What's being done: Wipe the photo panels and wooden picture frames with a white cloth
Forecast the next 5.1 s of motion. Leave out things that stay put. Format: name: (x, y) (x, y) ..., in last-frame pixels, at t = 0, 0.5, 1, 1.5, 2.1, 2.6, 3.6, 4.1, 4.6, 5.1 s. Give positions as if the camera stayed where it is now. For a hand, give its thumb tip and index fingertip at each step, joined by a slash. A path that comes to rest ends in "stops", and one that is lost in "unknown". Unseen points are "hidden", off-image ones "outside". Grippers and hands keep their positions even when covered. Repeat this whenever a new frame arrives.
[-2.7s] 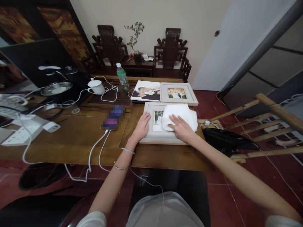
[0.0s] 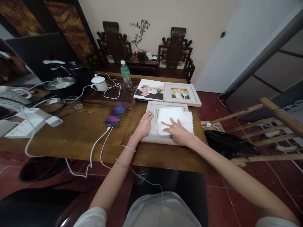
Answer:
white folded cloth: (174, 122) (166, 118) (167, 117) (165, 122) (160, 103) (182, 103) (194, 109) (203, 134) (182, 131) (166, 123)
left hand: (149, 122)/(155, 115) (152, 117)/(153, 110) (153, 117)/(153, 110) (152, 116)/(153, 109) (152, 121)/(157, 117) (150, 124)/(157, 116) (149, 124)/(157, 118) (149, 123)/(157, 117) (153, 118)/(158, 114) (152, 114)/(154, 110)
right hand: (177, 132)/(162, 131) (162, 129)/(154, 128) (162, 126)/(154, 125) (159, 131)/(152, 131) (156, 112)/(149, 111) (178, 111)/(171, 111) (192, 118)/(182, 117) (206, 149)/(190, 146) (181, 145)/(167, 143) (154, 130)/(151, 130)

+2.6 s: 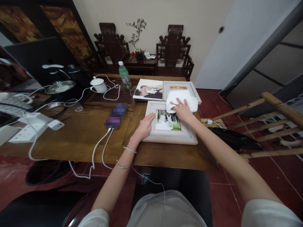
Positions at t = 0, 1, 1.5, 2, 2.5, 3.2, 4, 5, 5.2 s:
white folded cloth: (182, 102) (193, 107) (203, 131) (182, 129) (166, 122) (194, 130) (194, 131) (201, 125) (195, 112)
left hand: (150, 123)/(157, 115) (149, 124)/(157, 117) (149, 123)/(157, 116) (153, 118)/(158, 114) (152, 114)/(154, 110) (152, 120)/(156, 112) (154, 120)/(158, 114) stops
right hand: (178, 110)/(170, 110) (192, 116)/(183, 115) (207, 146)/(191, 144) (182, 143)/(168, 142) (154, 130)/(151, 129) (187, 142)/(178, 141) (195, 146)/(181, 146) (206, 140)/(193, 140) (195, 122)/(184, 120)

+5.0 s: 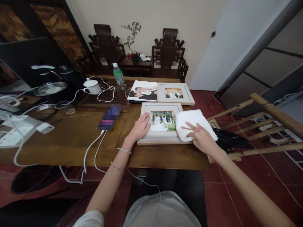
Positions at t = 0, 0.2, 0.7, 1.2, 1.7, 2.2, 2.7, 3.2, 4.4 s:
white folded cloth: (194, 125) (189, 113) (173, 122) (177, 136) (201, 131) (193, 144) stops
wooden frame with green garden wedding photo: (163, 122) (163, 122) (164, 122) (163, 122) (156, 125) (157, 94) (178, 84) (177, 87) (178, 89)
wooden frame with golden wedding photo: (174, 93) (174, 93) (174, 93) (174, 93) (174, 93) (174, 93) (174, 93) (174, 93) (178, 100)
left hand: (151, 123)/(152, 116) (151, 122)/(152, 116) (147, 121)/(150, 114) (146, 126)/(142, 120) (135, 135)/(133, 136) (131, 103)/(133, 104) (164, 88)/(164, 89) (163, 93)/(161, 95) (164, 100)/(165, 100)
right hand: (198, 140)/(186, 140) (188, 122)/(178, 120) (173, 134)/(161, 132) (182, 153)/(169, 154) (207, 150)/(200, 153) (211, 115)/(198, 117) (196, 91)/(197, 94) (193, 94)/(193, 96) (193, 94)/(195, 95)

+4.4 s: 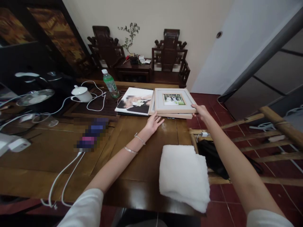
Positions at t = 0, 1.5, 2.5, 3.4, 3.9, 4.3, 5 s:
white folded cloth: (184, 175) (184, 175) (184, 175) (177, 184) (173, 187) (231, 226) (213, 160)
wooden frame with green garden wedding photo: (174, 100) (179, 98) (170, 103) stops
wooden frame with golden wedding photo: (171, 114) (156, 148) (142, 146) (142, 144) (137, 145) (141, 145) (145, 145)
left hand: (157, 113)/(158, 112) (126, 162)/(126, 163) (119, 165)/(119, 162) (120, 145)/(117, 145) (114, 143)/(112, 147) (119, 144)/(118, 144) (125, 147)/(121, 148)
right hand: (191, 105)/(193, 106) (199, 104)/(200, 103) (186, 109)/(189, 111) outside outside outside (216, 166)/(223, 154)

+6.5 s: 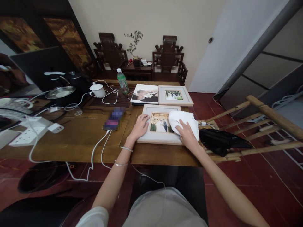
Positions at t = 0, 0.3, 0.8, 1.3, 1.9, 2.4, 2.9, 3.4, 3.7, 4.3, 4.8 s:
white folded cloth: (184, 124) (184, 124) (182, 119) (157, 107) (185, 109) (188, 123) (185, 116) (180, 122) (175, 108) (174, 129) (175, 109)
right hand: (184, 135)/(173, 128) (185, 135)/(174, 128) (184, 129)/(173, 122) (153, 114)/(148, 113) (181, 115)/(175, 115) (186, 131)/(177, 129) (183, 125)/(175, 122) (184, 131)/(173, 127) (175, 115)/(167, 113) (176, 140)/(163, 136) (173, 118)/(165, 115)

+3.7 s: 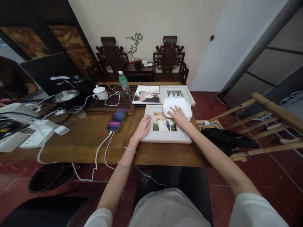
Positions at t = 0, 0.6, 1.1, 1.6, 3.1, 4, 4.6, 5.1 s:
white folded cloth: (177, 108) (176, 130) (177, 109) (176, 131) (163, 110) (166, 130) (173, 132) (197, 133)
left hand: (151, 123)/(153, 118) (152, 123)/(153, 117) (151, 123)/(153, 118) (151, 123)/(153, 117) (150, 119)/(150, 113) (149, 124)/(153, 117) stops
right hand: (177, 115)/(169, 113) (178, 140)/(165, 136) (175, 118)/(167, 115) (177, 141)/(163, 138) (154, 119)/(152, 118) (162, 141)/(154, 141) (165, 142)/(160, 142) (190, 144)/(181, 143)

